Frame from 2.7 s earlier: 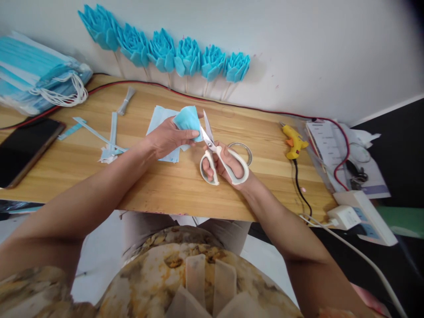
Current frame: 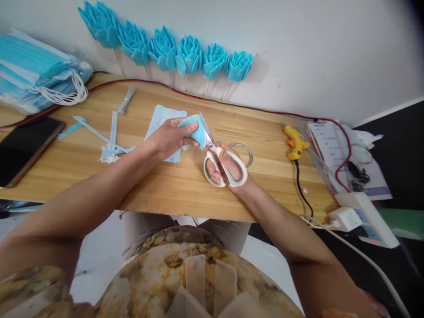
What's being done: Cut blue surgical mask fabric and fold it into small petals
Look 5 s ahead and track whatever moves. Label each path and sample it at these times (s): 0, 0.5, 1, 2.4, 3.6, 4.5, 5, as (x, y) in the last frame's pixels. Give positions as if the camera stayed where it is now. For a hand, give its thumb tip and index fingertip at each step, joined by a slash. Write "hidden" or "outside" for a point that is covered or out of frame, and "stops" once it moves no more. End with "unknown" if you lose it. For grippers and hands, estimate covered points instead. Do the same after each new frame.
white-handled scissors: (215, 150) (214, 147) (214, 148) (216, 146) (224, 146) (254, 126) (252, 152)
folded blue mask fabric square: (195, 130) (196, 129) (195, 129) (197, 132) (182, 146) (184, 143) (185, 143)
left hand: (203, 122)/(199, 131) (208, 126)/(202, 134) (204, 124)/(201, 130) (209, 132)/(203, 138) (209, 124)/(203, 135) (205, 122)/(196, 133) (201, 116)/(196, 132)
right hand: (220, 149)/(208, 151) (225, 143)/(204, 149) (227, 143)/(206, 149) (227, 140)/(204, 152) (221, 155)/(214, 143) (242, 138)/(248, 126) (249, 157)/(249, 146)

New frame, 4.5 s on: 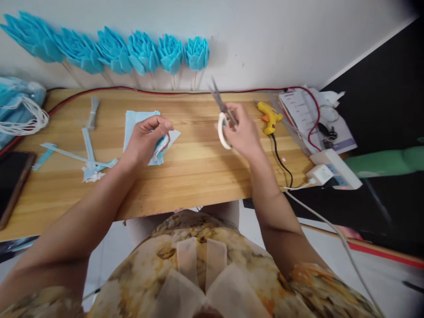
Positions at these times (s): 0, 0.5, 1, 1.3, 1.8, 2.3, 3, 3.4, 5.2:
white-handled scissors: (223, 113) (229, 138) (223, 129) (229, 117) (230, 123) (250, 124) (240, 158) stops
thin white tape roll: (218, 143) (218, 143) (223, 164) (206, 165) (215, 168) (218, 159) (213, 135) (258, 131) (251, 139)
folded blue mask fabric square: (161, 146) (163, 145) (171, 158) (192, 178) (193, 174) (194, 171) (189, 166) (185, 141) (192, 153)
left hand: (174, 122)/(170, 133) (169, 117)/(170, 133) (191, 145)/(190, 150) (210, 176)/(212, 176) (209, 179)/(206, 173) (208, 168)/(202, 168) (205, 161)/(200, 155) (178, 125)/(185, 124) (189, 146)/(192, 146)
right hand: (216, 126)/(220, 114) (228, 143)/(226, 131) (225, 135)/(212, 129) (234, 112)/(210, 119) (230, 124)/(224, 124) (249, 133)/(247, 120) (213, 145)/(202, 146) (242, 141)/(245, 148) unknown

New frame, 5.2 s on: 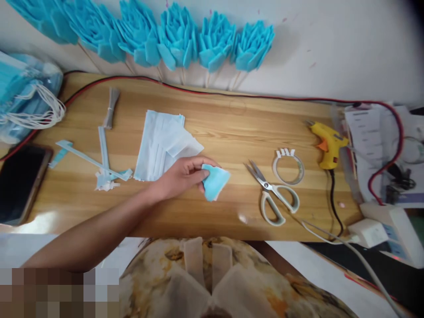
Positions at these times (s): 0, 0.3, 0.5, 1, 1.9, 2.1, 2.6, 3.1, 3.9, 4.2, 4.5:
folded blue mask fabric square: (215, 181) (214, 178) (214, 178) (211, 191) (219, 179) (229, 187) (234, 191) (235, 215) stops
blue and white mask fabric piece: (185, 146) (185, 146) (185, 146) (185, 146) (185, 146) (185, 146) (194, 161) (202, 164) (218, 152) (210, 156) (218, 155)
left hand: (213, 174)/(217, 172) (213, 172)/(217, 171) (212, 173)/(217, 170) (206, 158)/(205, 143) (171, 128)/(178, 114) (171, 147)/(177, 134) (192, 157)/(195, 149) (201, 166)/(199, 165) (216, 142)/(224, 150) (205, 142)/(205, 139) (206, 145)/(202, 143)

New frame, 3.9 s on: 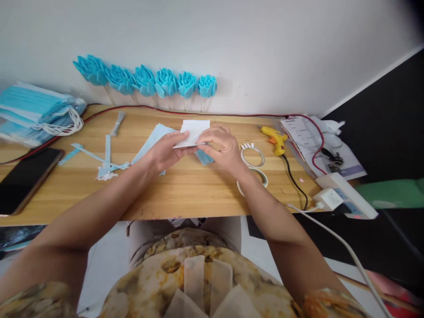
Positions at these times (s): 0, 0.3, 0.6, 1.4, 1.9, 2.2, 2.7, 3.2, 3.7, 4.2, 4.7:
blue and white mask fabric piece: (193, 133) (190, 141) (195, 138) (196, 143) (195, 143) (199, 146) (200, 144) (199, 142) (197, 146) stops
left hand: (192, 128)/(199, 135) (186, 134)/(186, 132) (187, 134)/(184, 132) (194, 134)/(191, 136) (195, 142)/(189, 147) (195, 137)/(192, 150) (189, 129)/(195, 145) (196, 139)/(189, 148) (197, 141)/(194, 144) (192, 140)/(189, 148) (192, 137)/(193, 140)
right hand: (198, 144)/(198, 147) (192, 150)/(193, 152) (204, 136)/(206, 138) (201, 138)/(204, 140) (201, 139)/(205, 142) (203, 137)/(206, 139) (206, 132)/(209, 135) (203, 135)/(205, 124) (202, 139)/(198, 129) stops

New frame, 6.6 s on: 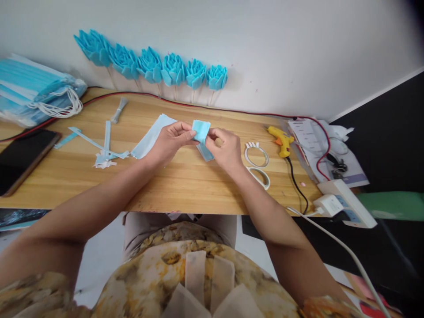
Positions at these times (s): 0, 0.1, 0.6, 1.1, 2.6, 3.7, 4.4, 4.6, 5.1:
blue and white mask fabric piece: (201, 132) (201, 132) (196, 127) (199, 127) (206, 140) (201, 146) (198, 145) (198, 145) (202, 141)
left hand: (200, 132)/(192, 133) (200, 132)/(192, 133) (194, 126)/(187, 129) (197, 130)/(189, 130) (205, 142)/(198, 143) (201, 139)/(199, 141) (197, 136)/(194, 143) (197, 136)/(194, 142) (202, 141)/(196, 146)
right hand: (206, 137)/(205, 141) (208, 137)/(206, 142) (208, 133)/(205, 136) (207, 135)/(206, 138) (212, 126)/(212, 134) (205, 133)/(203, 140) (203, 135)/(203, 140) (203, 135)/(203, 140) (208, 131)/(209, 138)

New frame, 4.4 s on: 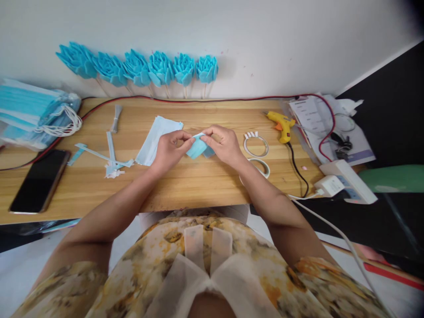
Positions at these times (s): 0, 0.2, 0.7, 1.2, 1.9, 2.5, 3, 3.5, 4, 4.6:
white-handled scissors: (252, 166) (252, 166) (252, 166) (252, 166) (252, 166) (246, 165) (257, 169) (210, 173) (210, 168) (209, 167)
blue and white mask fabric piece: (197, 147) (197, 146) (200, 142) (199, 146) (194, 136) (180, 123) (177, 122) (181, 125) stops
left hand: (195, 138)/(192, 144) (194, 138)/(192, 144) (199, 143)/(195, 147) (200, 142)/(197, 145) (192, 135)/(186, 137) (180, 122)/(173, 126) (177, 121)/(175, 122) (179, 124)/(180, 123) (183, 125)/(183, 126) (180, 122)/(181, 123)
right hand: (200, 136)/(201, 140) (200, 137)/(201, 140) (204, 132)/(206, 138) (202, 135)/(203, 140) (202, 139)/(195, 119) (251, 170)/(249, 159) (246, 182)/(245, 160) (213, 175)/(195, 172) (212, 170)/(194, 167) (212, 170)/(194, 166)

